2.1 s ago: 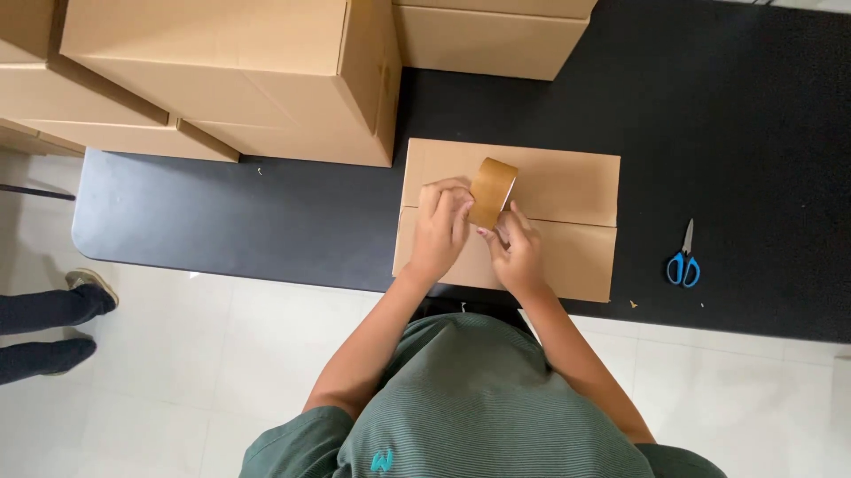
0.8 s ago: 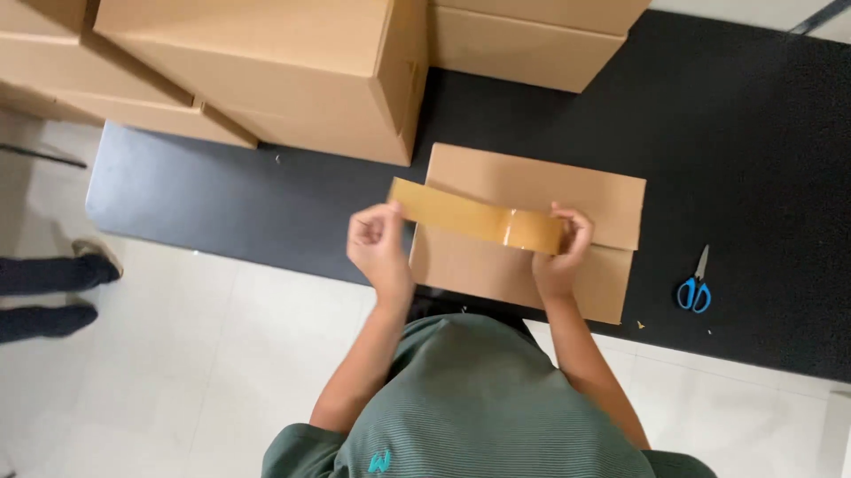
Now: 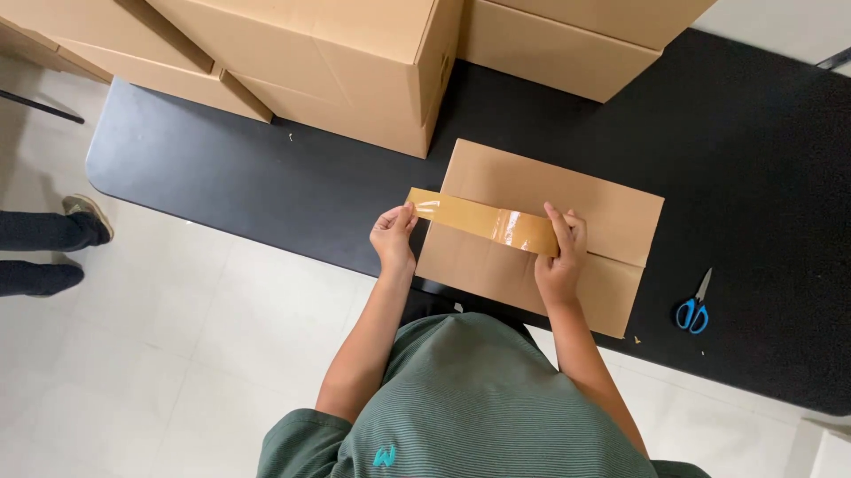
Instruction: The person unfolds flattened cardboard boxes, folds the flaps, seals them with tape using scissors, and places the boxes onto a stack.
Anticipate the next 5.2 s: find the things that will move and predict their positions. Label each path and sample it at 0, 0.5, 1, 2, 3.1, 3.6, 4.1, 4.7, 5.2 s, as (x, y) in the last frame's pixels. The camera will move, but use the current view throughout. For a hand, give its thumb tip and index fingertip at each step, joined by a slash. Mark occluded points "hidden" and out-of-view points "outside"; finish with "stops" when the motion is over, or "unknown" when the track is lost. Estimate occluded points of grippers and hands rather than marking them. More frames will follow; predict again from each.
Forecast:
roll of brown packing tape: (531, 234) (532, 235) (535, 235) (691, 288) (660, 285) (668, 286) (659, 283) stops
left hand: (412, 202)/(406, 209) (418, 221)/(383, 199) (445, 220)/(429, 186) (477, 262)/(504, 180) (496, 265)/(497, 190) (680, 339)/(668, 266) (514, 239)/(479, 207) (694, 336)/(651, 274) (701, 262)/(704, 232)
right hand: (552, 234)/(547, 206) (554, 235)/(546, 212) (556, 237)/(547, 211) (706, 296)/(715, 257) (674, 291)/(676, 263) (683, 287)/(686, 262) (673, 296)/(688, 273) (670, 292)/(687, 275) (666, 299)/(681, 278)

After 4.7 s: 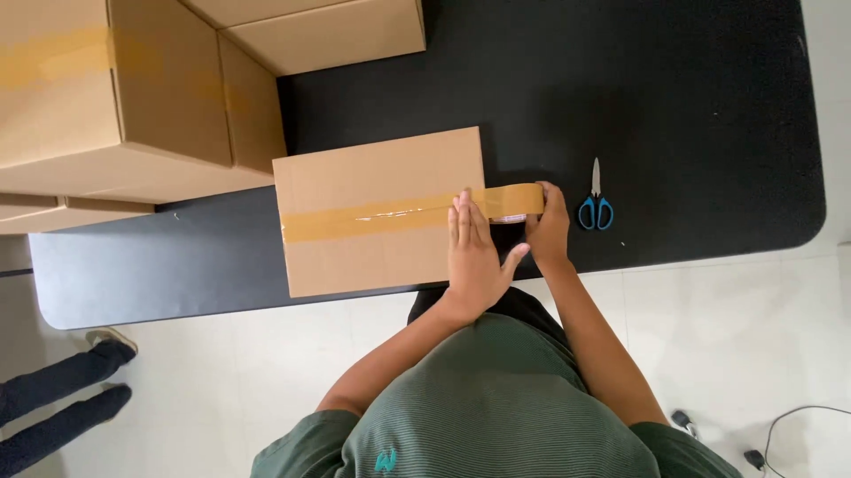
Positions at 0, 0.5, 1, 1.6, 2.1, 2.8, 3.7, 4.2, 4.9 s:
roll of brown packing tape: (517, 203) (524, 204) (551, 201) (568, 196) (583, 186) (595, 181) (597, 183) (611, 174) (670, 149)
blue-handled scissors: (596, 200) (596, 200) (596, 200) (596, 200) (594, 205) (559, 267) (531, 235) (519, 224) (685, 202)
left hand: (528, 248)/(472, 206) (513, 173)/(510, 142) (514, 181)/(506, 146) (571, 196)/(562, 186) (576, 186)/(576, 182) (578, 185)/(584, 179) (582, 188)/(586, 180) (596, 181)/(602, 167) (654, 170)/(660, 161)
right hand: (534, 205)/(539, 183) (541, 212)/(544, 187) (566, 204)/(573, 183) (574, 206)/(595, 172) (576, 213)/(605, 209) (554, 289)/(553, 274) (529, 250)/(528, 250) (515, 236)/(516, 248) (680, 212)/(698, 221)

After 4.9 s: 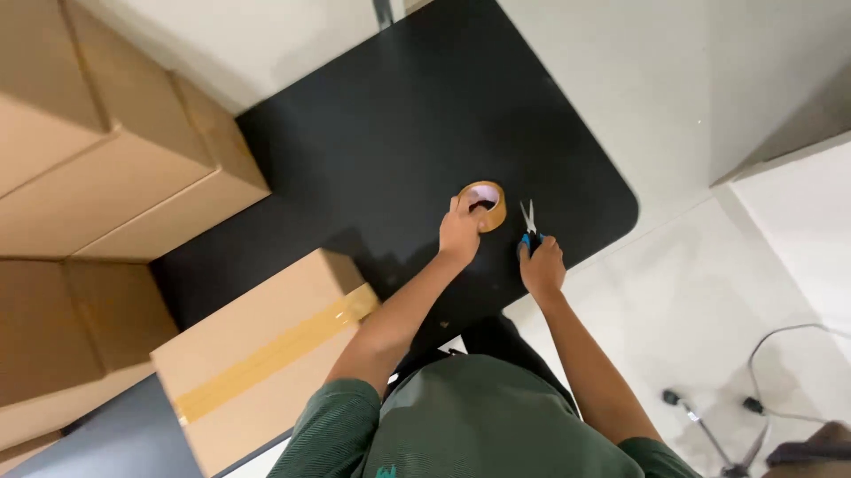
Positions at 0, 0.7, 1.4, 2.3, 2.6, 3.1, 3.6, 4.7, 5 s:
brown cardboard box: (263, 365) (263, 365) (263, 365) (263, 365) (270, 358) (278, 354) (226, 393) stops
roll of brown packing tape: (481, 207) (519, 188) (514, 199) (507, 202) stops
blue-handled scissors: (531, 232) (545, 218) (554, 219) stops
left hand: (481, 226)/(481, 218) (527, 218)/(518, 196) (465, 265)/(453, 251) (275, 393)/(257, 384) (205, 399)/(165, 408) (191, 401)/(192, 405) (163, 424)/(131, 413) (274, 363)/(243, 337) (202, 388)/(170, 380)
right hand: (523, 246)/(542, 246) (548, 237)/(564, 220) (503, 228)/(508, 213) (363, 290)/(367, 297) (360, 292)/(368, 301) (384, 306)/(386, 307) (325, 312)/(339, 274) (266, 358)/(259, 322) (314, 326)/(318, 284)

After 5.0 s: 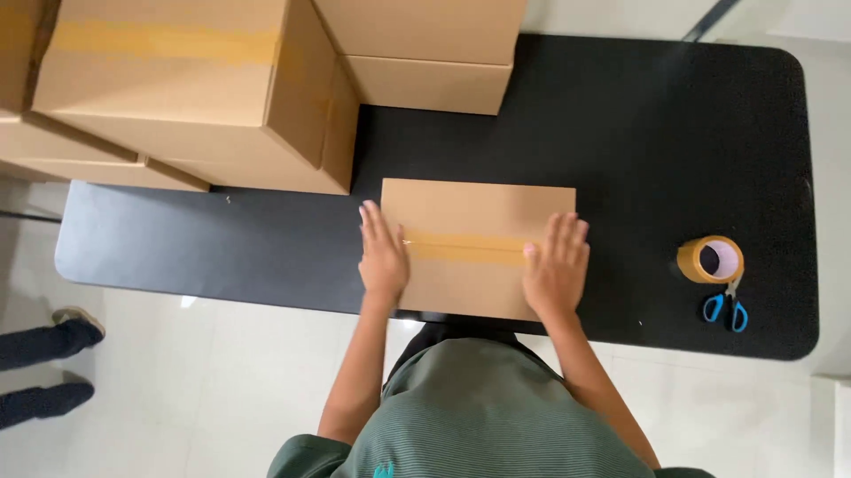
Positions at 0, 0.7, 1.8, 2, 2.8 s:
brown cardboard box: (476, 250) (461, 236) outside outside outside
left hand: (401, 231)/(376, 207) (341, 341)/(298, 290) outside outside (149, 160)/(114, 118)
right hand: (530, 246)/(556, 214) (588, 321)/(645, 242) (39, 18)/outside (59, 32)/outside (191, 151)/(165, 105)

